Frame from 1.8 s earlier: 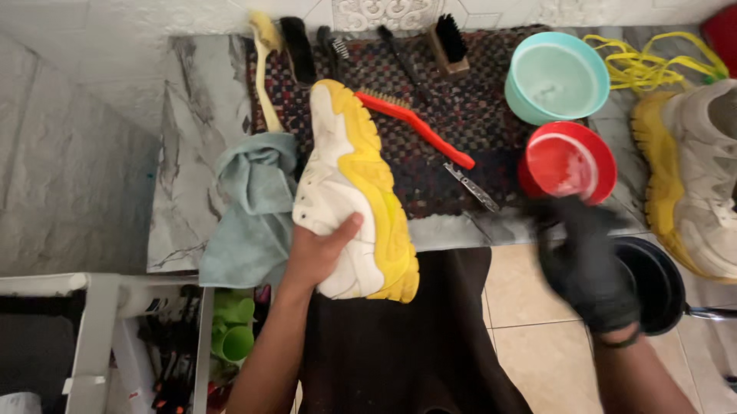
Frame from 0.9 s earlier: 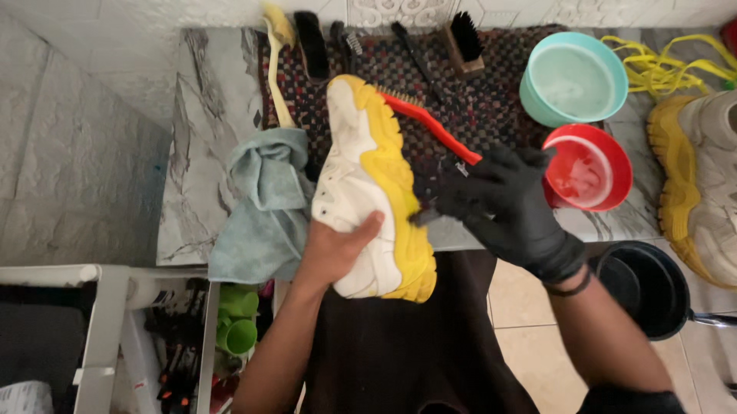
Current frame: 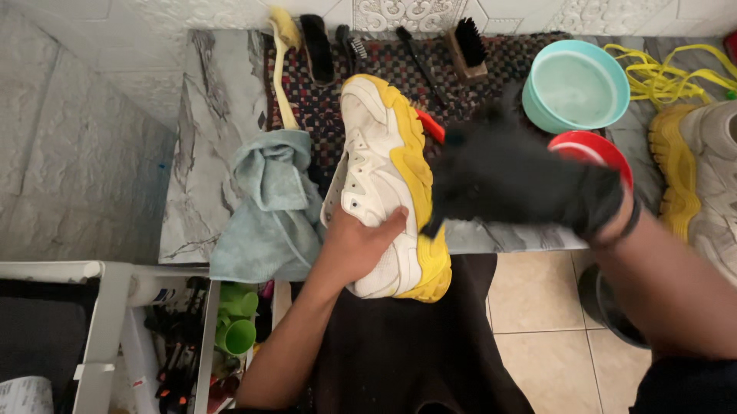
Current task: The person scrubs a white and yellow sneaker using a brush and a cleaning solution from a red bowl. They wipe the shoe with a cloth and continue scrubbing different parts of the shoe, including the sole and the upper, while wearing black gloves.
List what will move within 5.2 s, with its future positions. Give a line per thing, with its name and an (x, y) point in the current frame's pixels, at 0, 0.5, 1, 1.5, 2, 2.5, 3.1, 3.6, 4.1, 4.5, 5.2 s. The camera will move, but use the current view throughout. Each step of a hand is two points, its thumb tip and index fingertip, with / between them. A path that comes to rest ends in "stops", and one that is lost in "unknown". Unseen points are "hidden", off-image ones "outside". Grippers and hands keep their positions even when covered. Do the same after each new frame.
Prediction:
white and yellow sneaker: (386, 191) (387, 190) (387, 190) (389, 191) (390, 192) (389, 190) (379, 194) (364, 204) stops
thin black brush: (463, 167) (433, 189) (433, 178) (472, 167) (493, 185) (518, 230) (549, 218) (496, 242) (487, 238) (478, 185) (477, 226)
left hand: (403, 214)/(394, 178) (415, 212)/(402, 167) (413, 212)/(406, 178) (404, 213)/(392, 176) (407, 216)/(393, 178) (405, 216)/(389, 181) (387, 223)/(375, 192) (370, 245)/(363, 209) (369, 241)/(358, 202) (368, 242)/(357, 203) (372, 236)/(363, 203)
right hand: (434, 213)/(433, 198) (438, 208)/(437, 213) (423, 209)/(423, 192) (450, 203)/(433, 193) (451, 205)/(443, 189) (454, 261)/(456, 248) (472, 223)/(486, 222) (450, 251)/(452, 249) (427, 263)/(433, 248) (428, 189)/(455, 190) (412, 249)/(434, 249)

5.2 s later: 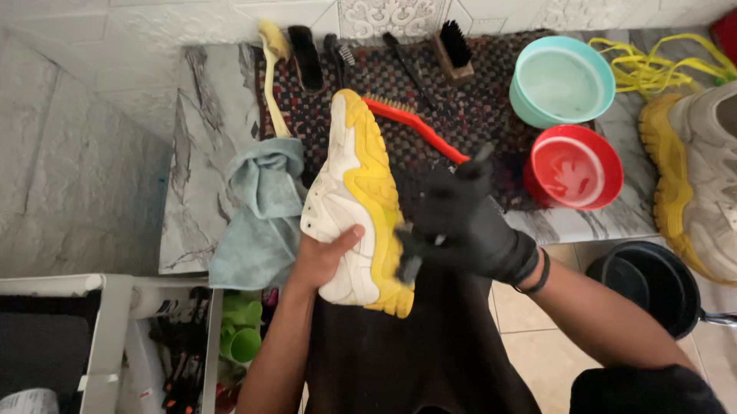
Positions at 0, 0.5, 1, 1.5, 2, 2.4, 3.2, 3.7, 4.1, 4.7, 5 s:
white and yellow sneaker: (358, 207) (359, 204) (359, 208) (359, 207) (362, 209) (366, 209) (149, 259) (234, 225) (201, 208) (170, 223) (190, 219)
light blue cloth: (259, 214) (259, 214) (259, 214) (259, 214) (259, 214) (259, 214) (259, 214) (320, 232) (373, 288) (368, 235) (373, 228)
thin black brush: (443, 216) (470, 176) (455, 187) (440, 205) (484, 175) (490, 186) (451, 222) stops
left hand: (365, 237)/(355, 205) (367, 234)/(358, 201) (367, 237)/(356, 203) (369, 241)/(363, 216) (372, 249)/(359, 215) (374, 252)/(363, 219) (224, 307)/(146, 290) (308, 296)/(265, 259) (311, 277)/(249, 258) (245, 256)/(166, 239) (283, 274)/(188, 266)
right hand: (402, 247)/(424, 246) (396, 260)/(409, 257) (430, 189)/(447, 190) (397, 201)/(423, 221) (444, 153)/(471, 174) (438, 154)/(466, 184) (296, 238)/(305, 196) (340, 266)/(347, 202) (372, 316)/(358, 266) (404, 300)/(397, 264) (362, 309)/(376, 274)

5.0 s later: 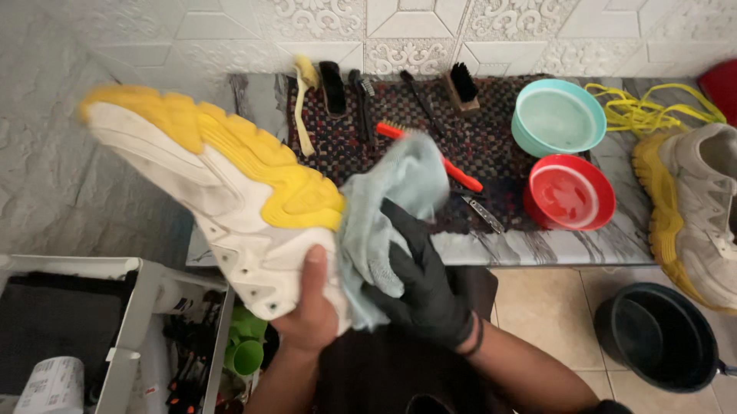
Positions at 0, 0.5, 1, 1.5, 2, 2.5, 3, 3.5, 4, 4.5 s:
white and yellow sneaker: (236, 201) (189, 219) (221, 230) (255, 227) (268, 228) (284, 198) (165, 264) (313, 204) (339, 207) (372, 222)
light blue cloth: (386, 221) (359, 232) (359, 204) (384, 202) (394, 213) (378, 193) (315, 154) (301, 178) stops
thin black brush: (421, 101) (421, 101) (421, 101) (421, 101) (421, 101) (421, 101) (421, 101) (421, 101) (413, 66) (578, 116)
left hand: (306, 256)/(229, 241) (251, 259)/(177, 247) (260, 253)/(209, 236) (282, 246)/(234, 227) (294, 240)/(257, 226) (320, 253)/(291, 229) (215, 322)/(135, 316) (314, 230)/(285, 189) (336, 211)/(331, 197) (362, 231)/(363, 211)
right hand: (371, 297)/(386, 259) (363, 283)/(384, 227) (371, 247)/(394, 205) (387, 205)/(390, 191) (395, 223)/(399, 206) (373, 295)/(376, 275) (303, 193)/(309, 208) (423, 124)/(421, 122) (431, 94)/(441, 101) (586, 141)/(591, 135)

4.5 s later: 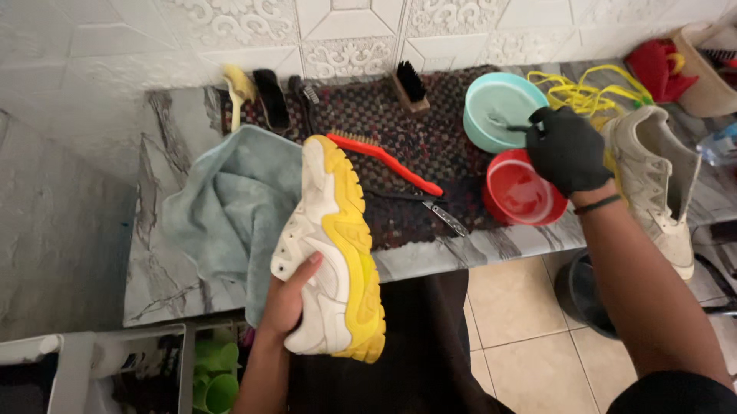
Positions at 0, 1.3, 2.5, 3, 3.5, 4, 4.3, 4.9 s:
white and yellow sneaker: (329, 251) (344, 249) (354, 250) (342, 251) (341, 254) (343, 254) (351, 253) (356, 253)
thin black brush: (524, 127) (416, 208) (400, 248) (403, 261) (414, 266) (422, 290) (407, 317) (414, 280)
left hand: (319, 265)/(318, 239) (354, 265)/(338, 237) (366, 262)/(372, 278) (349, 266)/(338, 240) (347, 271)/(334, 239) (353, 271)/(340, 240) (367, 267)/(363, 255) (372, 260)/(376, 274)
right hand: (532, 137)/(536, 130) (402, 223)/(424, 225) (381, 286)/(404, 277) (385, 282)/(416, 288) (392, 299)/(416, 298) (381, 312)/(410, 314) (390, 296)/(415, 299) (391, 256)/(411, 260)

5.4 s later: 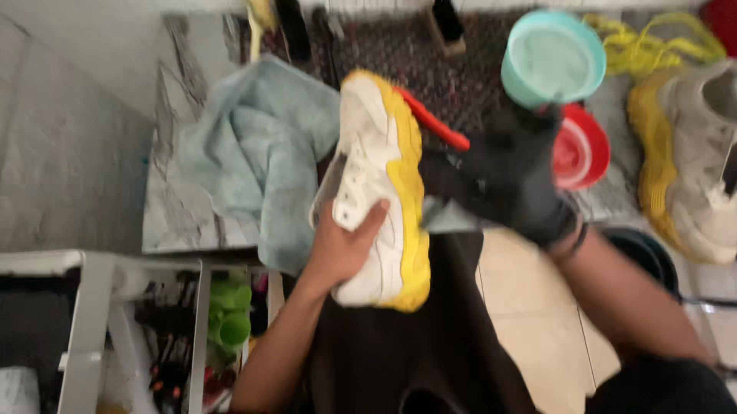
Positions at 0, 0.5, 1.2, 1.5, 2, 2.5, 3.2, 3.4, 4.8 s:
thin black brush: (484, 173) (556, 72) (591, 140) (597, 131) (462, 132) (416, 154) (414, 159) (432, 145) (426, 187)
left hand: (387, 202)/(390, 200) (380, 212)/(372, 186) (378, 213)/(368, 182) (375, 213)/(363, 188) (382, 209)/(373, 182) (378, 210)/(374, 194) (383, 207)/(383, 204) (380, 211)/(374, 191) (399, 201)/(387, 226)
right hand: (456, 167)/(474, 171) (567, 82)/(572, 80) (604, 153)/(598, 140) (619, 157)/(608, 139) (420, 146)/(455, 157) (392, 179)/(414, 163) (389, 176)/(417, 171) (403, 183)/(420, 165) (404, 194)/(417, 185)

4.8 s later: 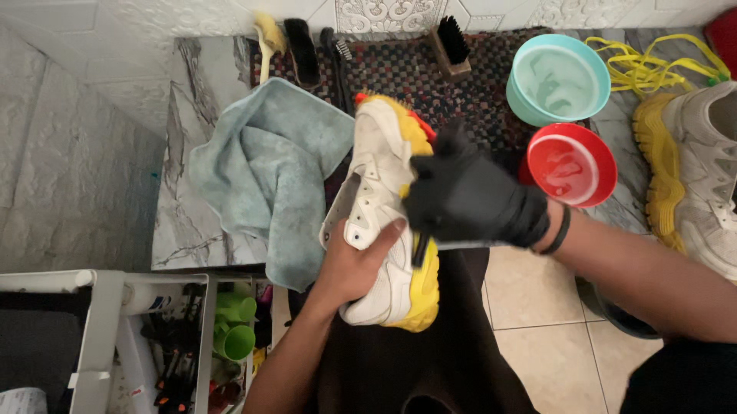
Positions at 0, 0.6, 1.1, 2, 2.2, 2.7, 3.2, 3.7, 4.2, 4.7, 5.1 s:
thin black brush: (433, 207) (464, 177) (466, 175) (596, 102) (611, 132) (543, 164) (448, 136) (443, 131) (479, 127) (464, 174) (474, 170)
left hand: (406, 222)/(394, 247) (400, 232)/(389, 254) (394, 232)/(385, 205) (390, 234)/(381, 199) (391, 233)/(385, 203) (398, 233)/(388, 200) (405, 229)/(399, 241) (405, 228)/(398, 251) (402, 225)/(400, 232) (406, 226)/(404, 226) (410, 229)/(407, 226)
right hand: (411, 214)/(424, 205) (442, 178)/(451, 175) (448, 162)/(463, 171) (611, 130)/(600, 111) (628, 158)/(621, 139) (559, 165)/(555, 161) (406, 147)/(438, 155) (405, 146)/(438, 146) (462, 121)/(476, 132) (465, 156)/(479, 173) (474, 156)/(487, 177)

